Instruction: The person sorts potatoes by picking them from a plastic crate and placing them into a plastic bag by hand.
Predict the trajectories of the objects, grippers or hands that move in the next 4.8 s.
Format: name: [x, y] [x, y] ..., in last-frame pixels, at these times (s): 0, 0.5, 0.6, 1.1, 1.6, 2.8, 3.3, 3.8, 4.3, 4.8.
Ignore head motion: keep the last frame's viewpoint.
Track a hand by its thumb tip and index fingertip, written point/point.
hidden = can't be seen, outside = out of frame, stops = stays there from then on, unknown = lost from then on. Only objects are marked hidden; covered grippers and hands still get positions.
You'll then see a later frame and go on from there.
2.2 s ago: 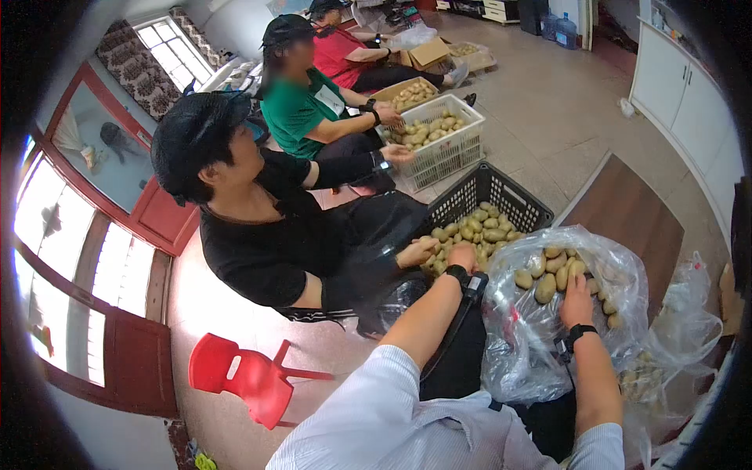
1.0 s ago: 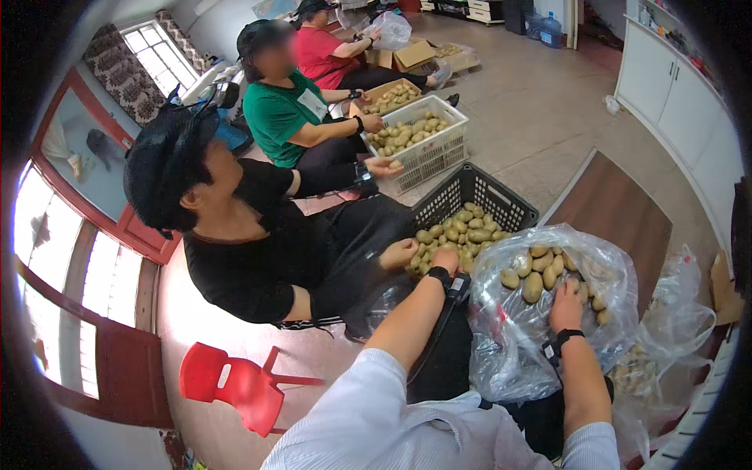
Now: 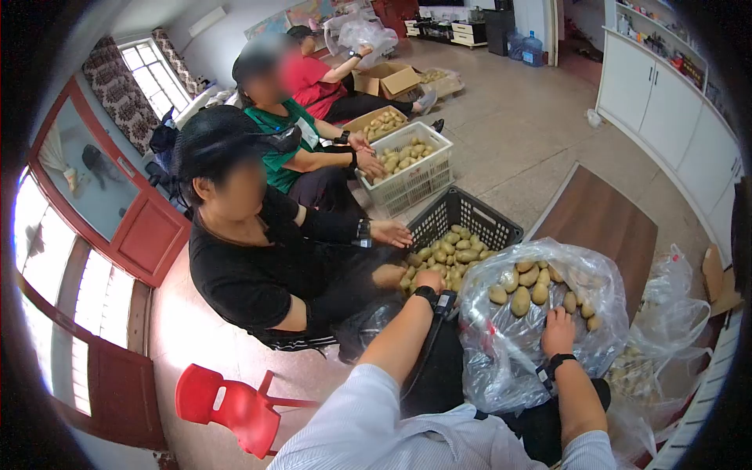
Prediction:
yellow potato: hidden hidden hidden [529, 315] [498, 297] hidden hidden hidden hidden hidden
yellow potato: hidden hidden hidden [559, 336] [559, 336] hidden [520, 307] [483, 277] hidden hidden
yellow potato: [539, 293] [539, 293] [539, 293] [539, 293] [539, 293] [539, 293] [539, 293] [544, 299] [548, 305] [552, 312]
long yellow potato: [521, 301] [521, 301] [521, 301] [521, 301] [521, 301] [521, 301] [521, 301] [524, 307] [528, 314] [531, 320]
left hand: [438, 284]/[436, 284] [446, 264]/[447, 266] [451, 265]/[450, 266] [476, 271]/[476, 272] [497, 282]/[495, 291] [436, 282]/[431, 280] [482, 277]/[484, 278] [480, 272]/[483, 276] [446, 266]/[449, 269] [442, 282]/[437, 279]
right hand: [553, 322]/[554, 313] [550, 326]/[550, 320] [549, 329]/[548, 324] [526, 323]/[534, 305] [496, 302]/[502, 292] [550, 344]/[553, 332] [516, 308]/[521, 304] [514, 298]/[522, 287] [521, 311]/[526, 292] [532, 333]/[537, 315]

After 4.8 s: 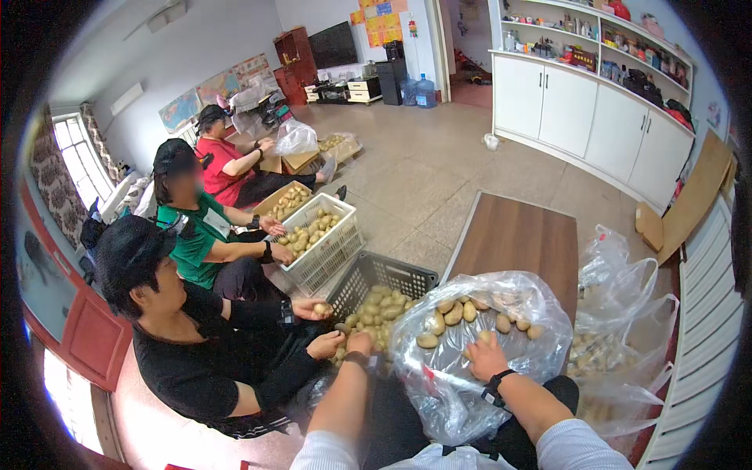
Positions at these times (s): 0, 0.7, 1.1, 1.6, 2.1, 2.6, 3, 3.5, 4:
yellow potato: [485, 338] [493, 346] [493, 346] [493, 346] [493, 346] hidden hidden hidden [537, 359]
long yellow potato: [469, 351] [480, 366] [458, 355] [420, 352] [407, 337] [374, 331] hidden hidden hidden
left hand: [372, 343]/[366, 342] [371, 328]/[372, 328] [398, 326]/[400, 326] [422, 335]/[424, 342] [403, 324]/[410, 330] [370, 327]/[369, 325] [369, 339]/[366, 341] [359, 336]/[367, 336] [365, 387]/[372, 384]
right hand: [471, 364]/[470, 347] [484, 375]/[484, 362] [455, 366]/[456, 363] [423, 349]/[418, 355] [454, 352]/[459, 341] [486, 358]/[484, 350] [499, 362]/[497, 356] [524, 348]/[527, 338] [539, 347]/[537, 348]

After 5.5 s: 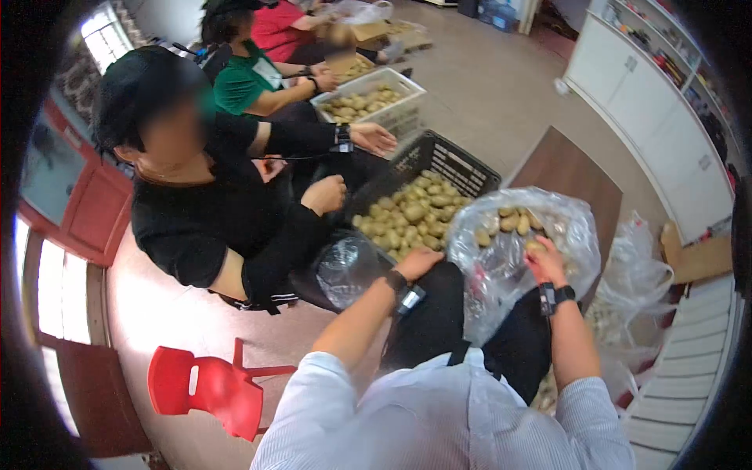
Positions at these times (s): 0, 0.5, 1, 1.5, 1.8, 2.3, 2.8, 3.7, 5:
clear plastic bag: [517, 253] [517, 253] [517, 253] [517, 253] [527, 250] [534, 250] [529, 248] [528, 257] [528, 257]
yellow potato: [535, 248] [521, 258] [507, 239] [446, 208] hidden hidden hidden hidden hidden
left hand: [439, 258]/[442, 261] [487, 230]/[488, 234] [492, 228]/[497, 236] [434, 203]/[434, 205] [427, 208]/[428, 209] [461, 202]/[460, 203] [470, 204]/[471, 211] [473, 208]/[473, 212] [496, 237]/[495, 242]
right hand: [531, 251]/[535, 236] [524, 253]/[515, 255] [517, 245]/[513, 250] [548, 248]/[550, 246] [563, 239]/[571, 233] [592, 229]/[599, 223] [568, 239]/[572, 241] [523, 249]/[543, 244] [515, 273]/[522, 262]

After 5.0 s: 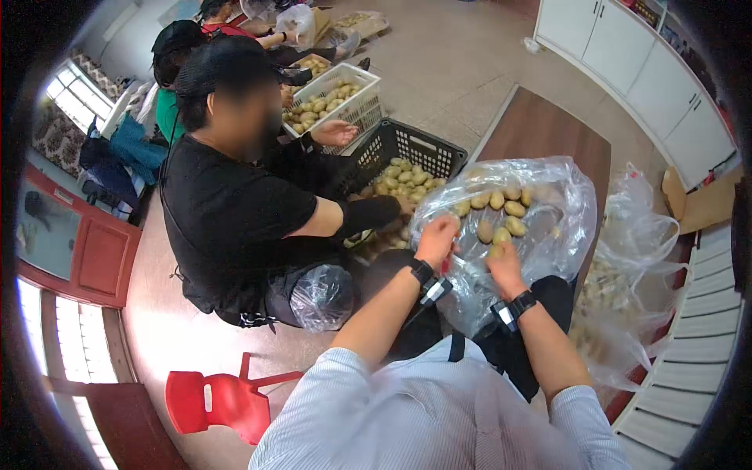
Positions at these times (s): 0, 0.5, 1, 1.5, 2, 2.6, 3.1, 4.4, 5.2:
yellow potato: [502, 237] [448, 236] [406, 208] [400, 208] [394, 212] hidden hidden hidden hidden
yellow potato: [515, 226] [515, 226] [509, 231] hidden hidden [494, 248] [459, 221] [400, 203] hidden
brown potato: [485, 231] [485, 231] [485, 231] [485, 231] [485, 231] [485, 231] hidden hidden [489, 248]
left hand: [454, 223]/[457, 228] [449, 216]/[454, 223] [399, 193]/[407, 194] [390, 195]/[397, 198] [387, 200]/[394, 203] [410, 203]/[413, 205] [437, 202]/[446, 213] [392, 203]/[400, 202] [410, 200]/[415, 201]
right hand: [489, 256]/[497, 242] [475, 256]/[480, 237] [501, 249]/[501, 235] [502, 253]/[502, 244] [502, 260]/[501, 249] [489, 251]/[497, 240] [463, 223]/[461, 227] [493, 250]/[492, 244] [487, 256]/[493, 242]

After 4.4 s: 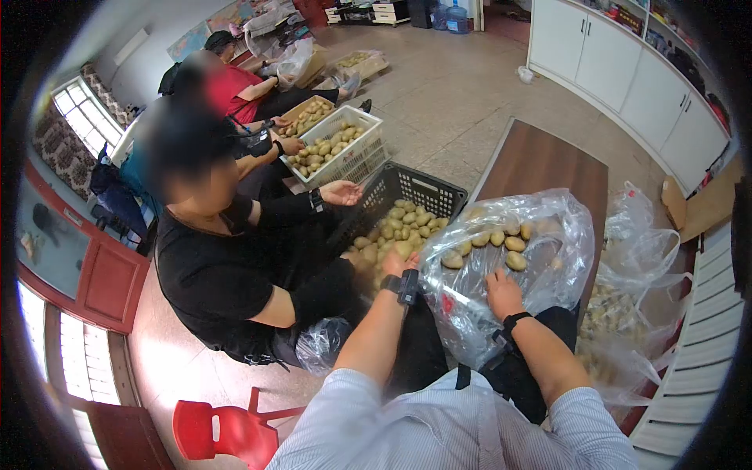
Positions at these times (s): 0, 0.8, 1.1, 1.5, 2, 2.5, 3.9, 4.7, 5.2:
brown potato: hidden [491, 284] [479, 270] [474, 267] [460, 267] [419, 244] hidden hidden hidden
left hand: [396, 247]/[403, 245] [412, 244]/[417, 245] [445, 249]/[448, 251] [465, 269]/[467, 258] [465, 268]/[467, 257] [413, 238]/[416, 235] [407, 244]/[410, 246] [444, 248]/[449, 254] [449, 247]/[455, 252]
right hand: [494, 287]/[493, 281] [488, 292]/[494, 279] [476, 281]/[481, 262] [472, 278]/[476, 258] [463, 281]/[470, 261] [499, 287]/[505, 271] [506, 292]/[504, 278] [460, 264]/[459, 264] [482, 263]/[486, 261]

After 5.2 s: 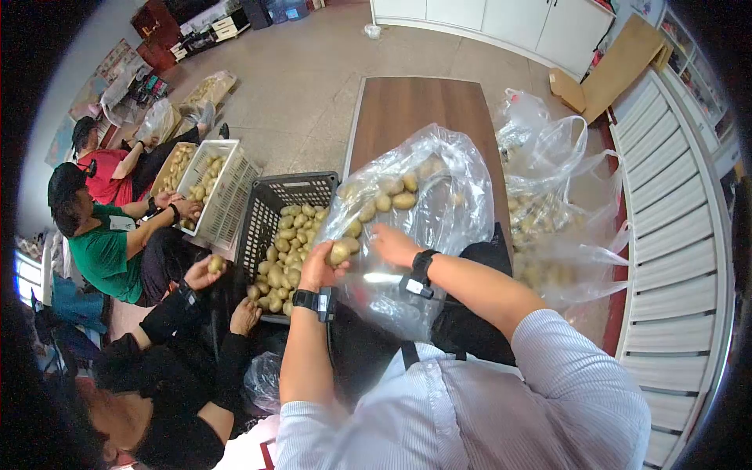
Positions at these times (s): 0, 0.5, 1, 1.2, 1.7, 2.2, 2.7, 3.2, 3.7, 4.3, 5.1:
yellow potato: [340, 253] [334, 249] [298, 256] hidden hidden hidden hidden hidden hidden hidden hidden
yellow potato: hidden hidden hidden hidden hidden hidden [370, 250] [328, 263] hidden hidden hidden
left hand: [329, 241]/[340, 242] [325, 239]/[333, 239] [288, 252]/[298, 249] [283, 264]/[289, 264] [307, 271]/[302, 277] [285, 270]/[290, 271] [303, 250]/[310, 250] [318, 245]/[333, 251] [281, 265]/[286, 264] [319, 249]/[326, 250] [330, 254]/[330, 254]
right hand: [371, 239]/[377, 233] [442, 203]/[450, 192] [433, 222]/[435, 218] [419, 233]/[419, 228] [407, 242]/[405, 238] [404, 250]/[402, 246] [367, 257]/[365, 249] [332, 249]/[334, 250] [368, 247]/[368, 228] [344, 239]/[344, 231] [375, 253]/[370, 248]

